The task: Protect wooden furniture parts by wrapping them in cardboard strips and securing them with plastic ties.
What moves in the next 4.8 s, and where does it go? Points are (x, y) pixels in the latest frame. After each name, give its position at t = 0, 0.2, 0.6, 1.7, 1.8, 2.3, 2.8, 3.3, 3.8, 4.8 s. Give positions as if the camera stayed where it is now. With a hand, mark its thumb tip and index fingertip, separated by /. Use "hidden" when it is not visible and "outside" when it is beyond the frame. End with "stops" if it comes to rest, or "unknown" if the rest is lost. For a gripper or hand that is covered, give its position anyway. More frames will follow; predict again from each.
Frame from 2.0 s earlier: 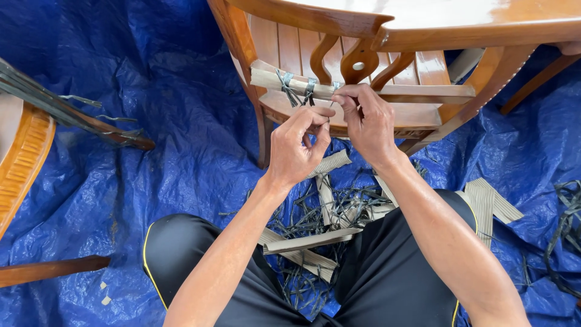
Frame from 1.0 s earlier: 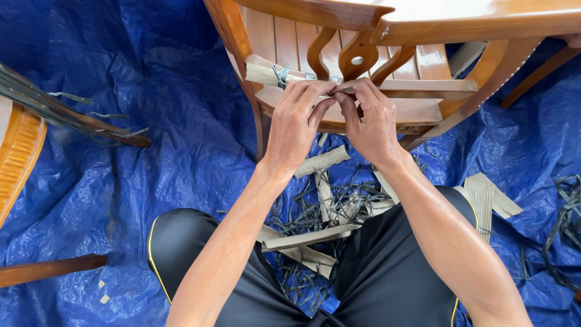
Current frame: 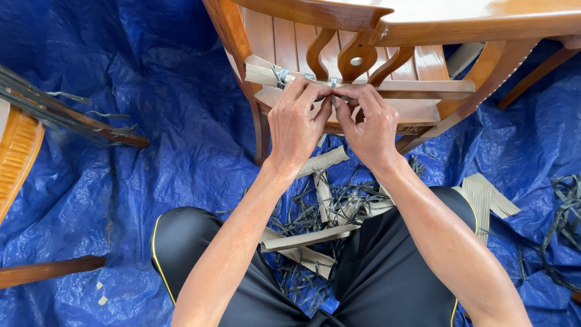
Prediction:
left hand: (330, 98)/(327, 92) (329, 100)/(326, 93) (333, 101)/(327, 94) (330, 103)/(326, 93) (327, 102)/(321, 83) (333, 106)/(327, 98) (329, 109)/(328, 99) (324, 104)/(321, 100) (306, 138)/(302, 138) (245, 178)/(244, 175)
right hand: (340, 97)/(340, 90) (338, 99)/(339, 90) (338, 94)/(344, 90) (338, 103)/(339, 96) (339, 102)/(340, 97) (343, 99)/(339, 99) (335, 97)/(336, 92) (360, 85)/(363, 91) (358, 122)/(372, 128) (320, 155)/(333, 161)

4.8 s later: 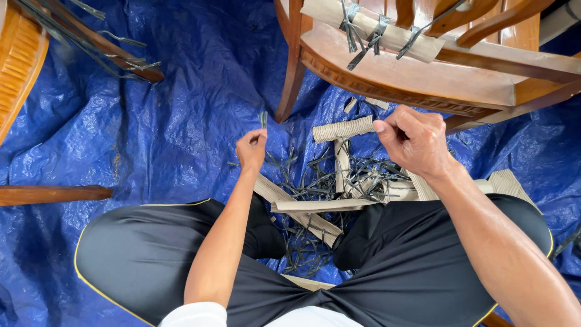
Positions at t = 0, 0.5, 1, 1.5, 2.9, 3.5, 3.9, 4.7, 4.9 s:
dark plastic tie: (263, 123) (317, 85) (304, 67) (318, 51) (342, 2) outside (299, 10) outside outside
left hand: (265, 135)/(264, 131) (315, 99)/(313, 82) (308, 48)/(305, 36) outside outside outside (305, 15)/outside (310, 2)/outside (312, 11)/outside
right hand: (376, 120)/(390, 130) (322, 142)/(325, 113) (308, 98)/(300, 105) (308, 67)/(302, 72) (328, 27)/(328, 25) (309, 45)/(299, 49) outside outside outside

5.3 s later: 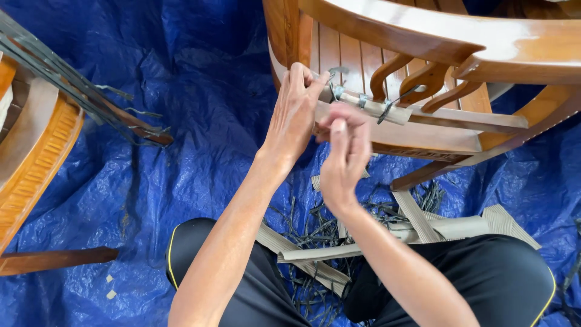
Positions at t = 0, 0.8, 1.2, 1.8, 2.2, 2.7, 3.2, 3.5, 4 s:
dark plastic tie: (329, 76) (319, 83) (319, 84) (313, 86) (307, 87) (309, 91) (307, 88) (307, 89) (315, 89)
left hand: (316, 100)/(327, 72) (310, 92)/(312, 80) (311, 95)/(304, 98) (308, 95)/(307, 101) (295, 90)/(303, 96) (305, 110)/(306, 114) (282, 71)/(289, 71) (317, 96)/(314, 87) (310, 77)/(317, 96)
right hand: (339, 113)/(332, 101) (317, 99)/(308, 105) (301, 113)/(299, 118) (330, 85)/(324, 76) (329, 88)/(321, 79) (316, 84)/(316, 79) (309, 87)/(321, 86) (306, 85)/(318, 85) (332, 85)/(327, 77)

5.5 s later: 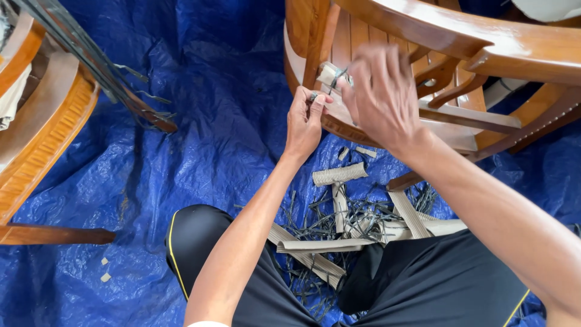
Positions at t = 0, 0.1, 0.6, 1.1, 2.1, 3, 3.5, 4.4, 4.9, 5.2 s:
dark plastic tie: (334, 83) (335, 81) (327, 78) (328, 82) (327, 78) (327, 79) (331, 79) (332, 80) (325, 74) (330, 81)
left hand: (322, 96)/(322, 102) (322, 95)/(323, 101) (320, 96)/(318, 103) (321, 97)/(320, 103) (326, 86)/(320, 69) (327, 86)/(324, 80) (326, 87)/(323, 82) (331, 83)/(328, 79) (328, 81)/(323, 80) (326, 72)/(329, 65)
right hand: (341, 83)/(359, 64) (340, 93)/(349, 84) (336, 81)/(342, 69) (343, 81)/(341, 76) (331, 77)/(337, 81) (336, 71)/(342, 80) (333, 66)/(341, 71) (332, 81)/(339, 77) (343, 83)/(344, 77) (341, 82)/(344, 75)

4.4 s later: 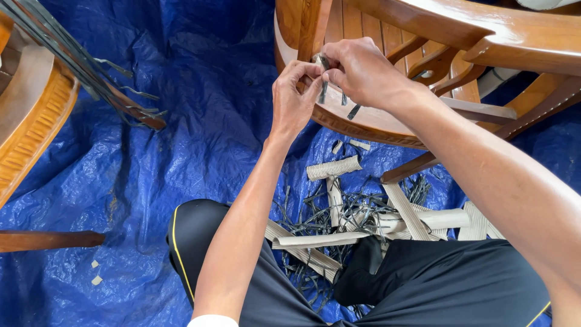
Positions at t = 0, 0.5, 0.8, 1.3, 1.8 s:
left hand: (324, 78)/(321, 73) (320, 75)/(315, 74) (319, 65)/(321, 59) (319, 73)/(322, 66) (316, 69)/(313, 63)
right hand: (324, 75)/(331, 70) (335, 77)/(336, 70) (334, 75)/(336, 69) (335, 79)/(336, 71) (347, 87)/(343, 77)

